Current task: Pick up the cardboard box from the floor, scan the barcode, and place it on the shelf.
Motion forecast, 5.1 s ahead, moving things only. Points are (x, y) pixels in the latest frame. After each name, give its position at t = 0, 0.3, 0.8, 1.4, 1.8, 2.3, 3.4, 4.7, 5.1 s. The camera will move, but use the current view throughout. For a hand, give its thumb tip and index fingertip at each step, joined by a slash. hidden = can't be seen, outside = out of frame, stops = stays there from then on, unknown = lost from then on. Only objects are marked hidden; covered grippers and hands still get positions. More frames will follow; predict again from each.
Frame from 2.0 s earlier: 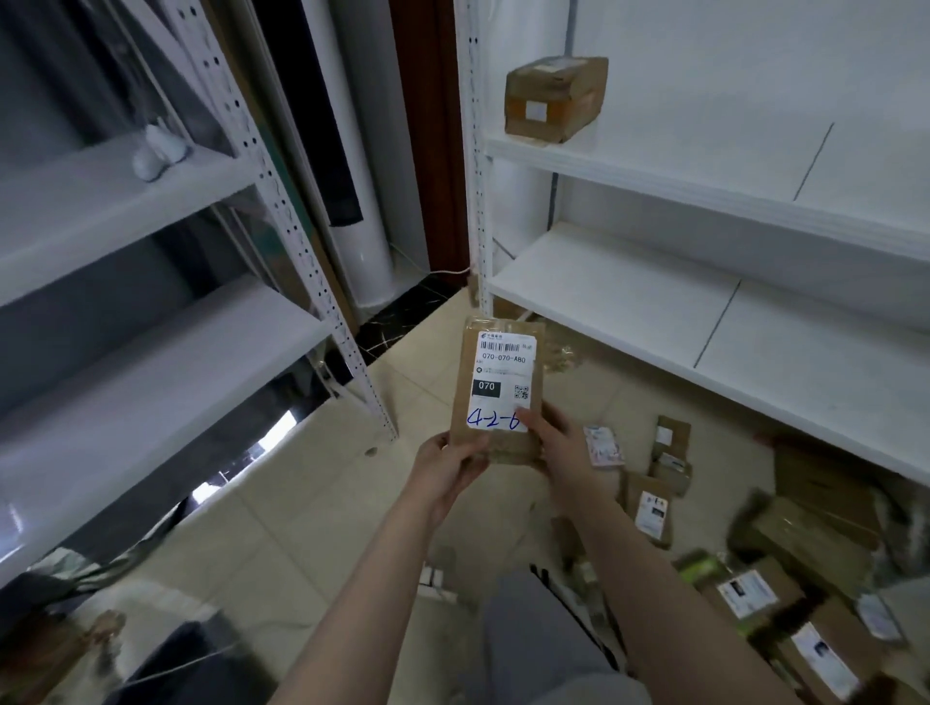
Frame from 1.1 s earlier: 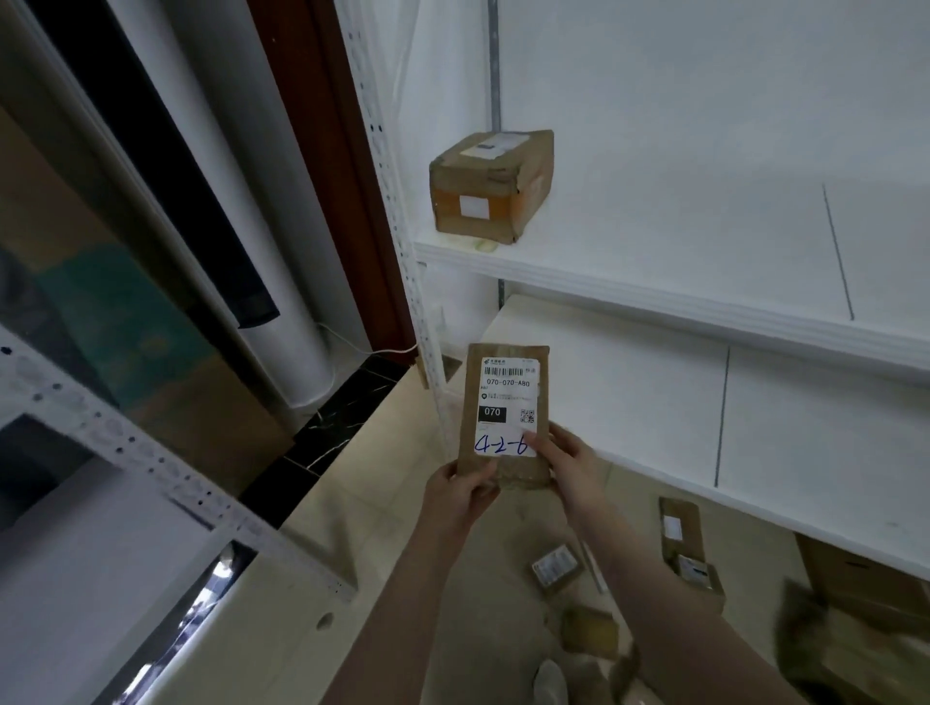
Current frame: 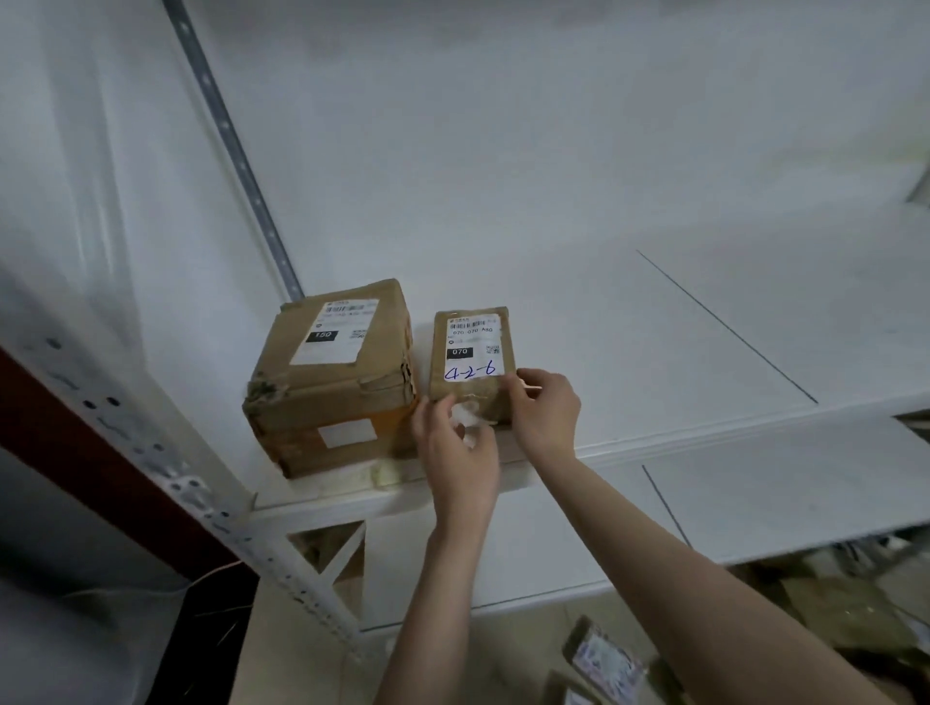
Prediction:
small cardboard box with blue writing on its label: (472, 363) (452, 358) (444, 360) hidden hidden hidden hidden hidden hidden
left hand: (476, 427)/(454, 398) (490, 434)/(471, 395) (526, 460)/(519, 423) (751, 667)/(748, 627) outside/(773, 693) outside/(710, 690) outside unknown
right hand: (509, 373)/(503, 382) (497, 369)/(485, 365) (611, 398)/(592, 368) outside outside outside outside unknown

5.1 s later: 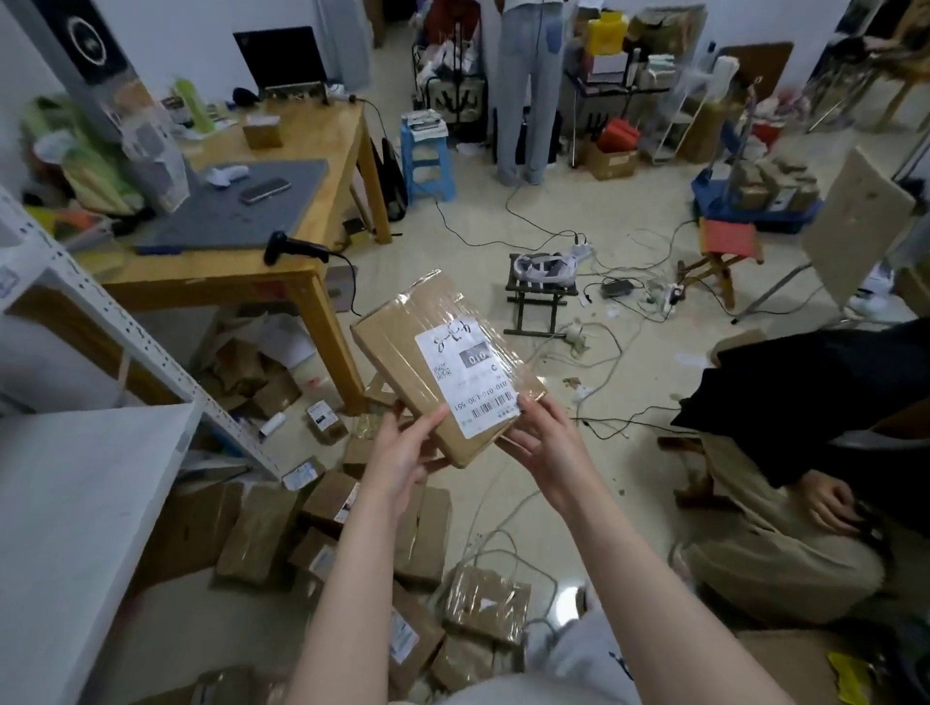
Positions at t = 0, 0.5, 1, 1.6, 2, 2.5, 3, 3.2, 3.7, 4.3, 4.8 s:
flat cardboard box marked 4-3-8: (448, 366) (520, 263) (455, 219) (332, 213) (295, 228) (240, 223) (238, 250) (239, 260) (250, 245) (271, 232) (273, 230)
black corded barcode scanner: (294, 247) (294, 247) (294, 247) (294, 247) (294, 247) (280, 245) (267, 247) (255, 236) (261, 233) (284, 223) (289, 226)
left hand: (448, 408)/(427, 392) (522, 286)/(507, 283) (438, 215)/(408, 236) (297, 178)/(241, 179) (309, 223)/(295, 238) (254, 213)/(236, 233) (250, 237)/(226, 262) (254, 249)/(227, 272) (276, 236)/(247, 259) (297, 225)/(266, 245) (300, 224)/(268, 244)
right hand: (513, 401)/(516, 396) (579, 292)/(571, 295) (503, 199)/(492, 211) (352, 193)/(353, 210) (315, 197)/(319, 236) (286, 223)/(289, 230) (270, 230)/(273, 227) (262, 220)/(271, 214) (273, 205)/(272, 194) (298, 198)/(301, 188) (302, 199)/(304, 194)

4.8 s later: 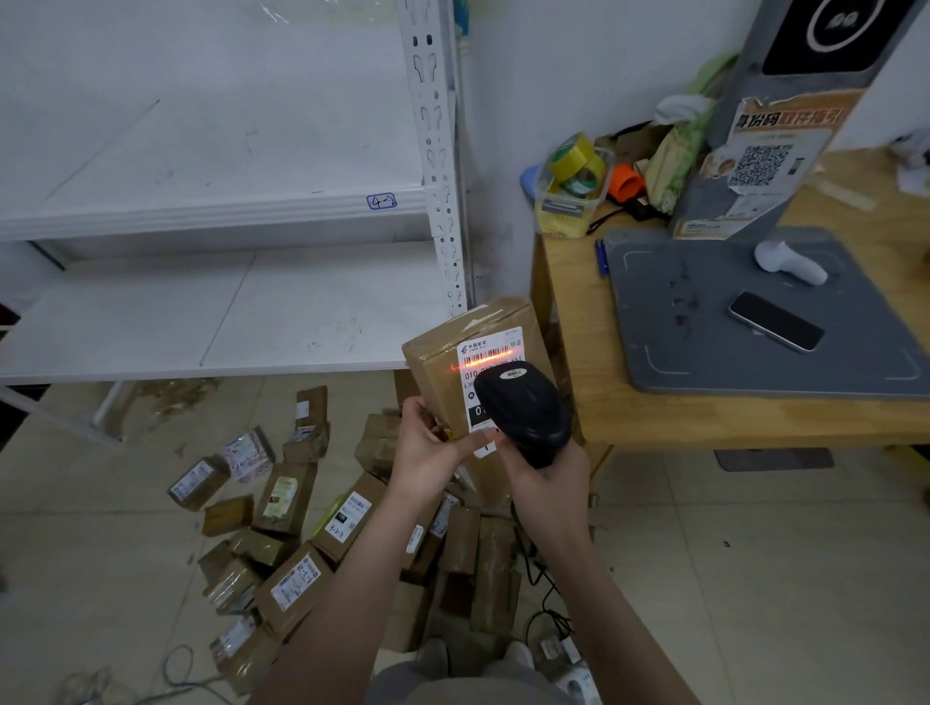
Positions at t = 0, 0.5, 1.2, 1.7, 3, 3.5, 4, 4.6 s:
flat cardboard box marked 4-3-8: (482, 395) (470, 403) (465, 395) (445, 399) outside outside outside outside
black corded barcode scanner: (525, 411) (624, 390) (610, 360) (615, 352) hidden hidden hidden hidden
left hand: (492, 434)/(445, 398) (477, 429)/(432, 404) (491, 409)/(424, 403) (464, 414)/(406, 410) outside outside outside outside
right hand: (496, 434)/(500, 435) (601, 415)/(619, 407) (606, 389)/(621, 377) (581, 393)/(612, 377) outside outside outside outside

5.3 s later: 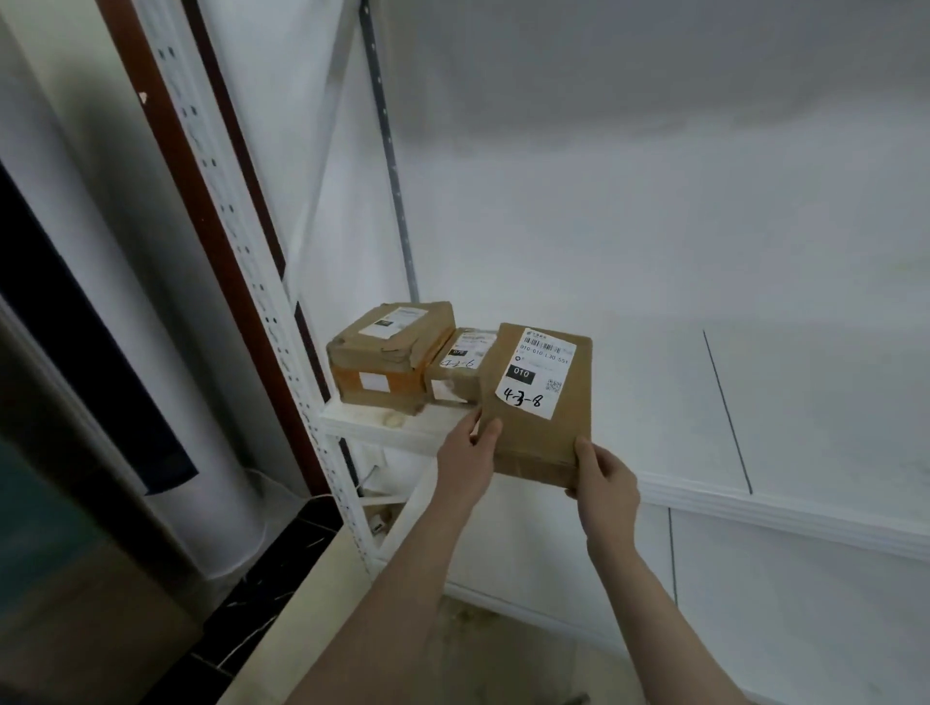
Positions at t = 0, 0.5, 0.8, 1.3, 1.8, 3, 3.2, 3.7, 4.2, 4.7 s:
flat cardboard box marked 4-3-8: (535, 401) (541, 390) (522, 375) (513, 368) (513, 368) hidden hidden hidden hidden hidden
left hand: (502, 412)/(491, 401) (508, 400)/(494, 386) (500, 409)/(483, 384) (513, 413)/(501, 385) (637, 591)/(645, 577) outside outside outside outside outside
right hand: (584, 435)/(571, 439) (570, 421)/(572, 411) (545, 422)/(554, 398) (564, 425)/(576, 406) (704, 664)/(714, 657) outside outside outside outside outside

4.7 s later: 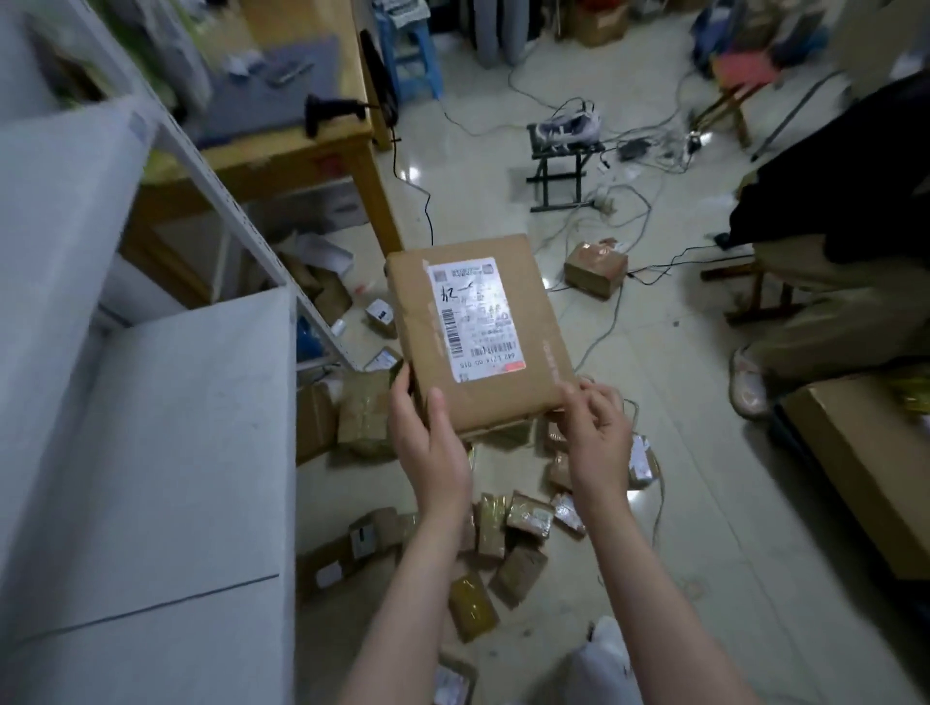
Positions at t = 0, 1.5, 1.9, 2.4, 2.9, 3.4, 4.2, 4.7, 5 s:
larger cardboard box marked 4-3-29: (480, 334) (678, 97) (702, 67) outside outside outside (485, 7) (431, 64) (416, 102)
left hand: (427, 385)/(409, 360) (640, 74)/(585, 95) (728, 6)/(636, 93) outside outside outside outside (467, 11)/(448, 95) (450, 44)/(442, 134)
right hand: (561, 380)/(549, 402) (760, 129)/(729, 148) (765, 93)/(749, 103) outside outside outside outside/(485, 23) (479, 21)/(463, 64) (447, 71)/(445, 104)

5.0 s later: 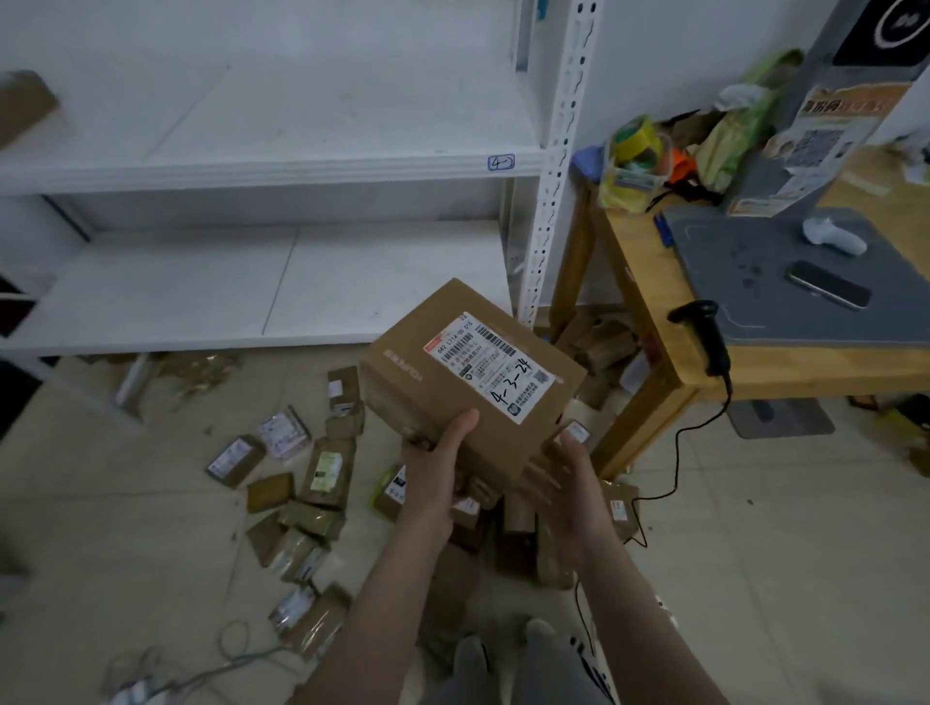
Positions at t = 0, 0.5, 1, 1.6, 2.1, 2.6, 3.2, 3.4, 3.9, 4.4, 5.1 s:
larger cardboard box marked 4-3-29: (472, 381) (563, 354) (638, 323) (624, 301) (632, 290) (625, 299) (622, 311) (616, 314) (602, 339) (620, 336) (598, 321)
black corded barcode scanner: (703, 330) (703, 330) (705, 319) (731, 285) (701, 284) (705, 297) (716, 310) (737, 307) (730, 325) (699, 320) (740, 305)
left hand: (484, 404)/(436, 416) (584, 363)/(514, 374) (664, 329)/(580, 339) (652, 316)/(565, 313) (663, 315)/(561, 289) (646, 329)/(559, 295) (643, 343)/(565, 310) (640, 340)/(561, 318) (618, 352)/(551, 341) (667, 341)/(549, 343) (632, 325)/(545, 341)
right hand: (556, 430)/(536, 437) (698, 392)/(710, 399) (717, 334)/(719, 334) (711, 303)/(721, 306) (690, 307)/(699, 309) (692, 321)/(693, 318) (699, 339)/(701, 341) (715, 335)/(718, 332) (723, 356)/(719, 351) (704, 348)/(706, 342) (689, 321)/(706, 306)

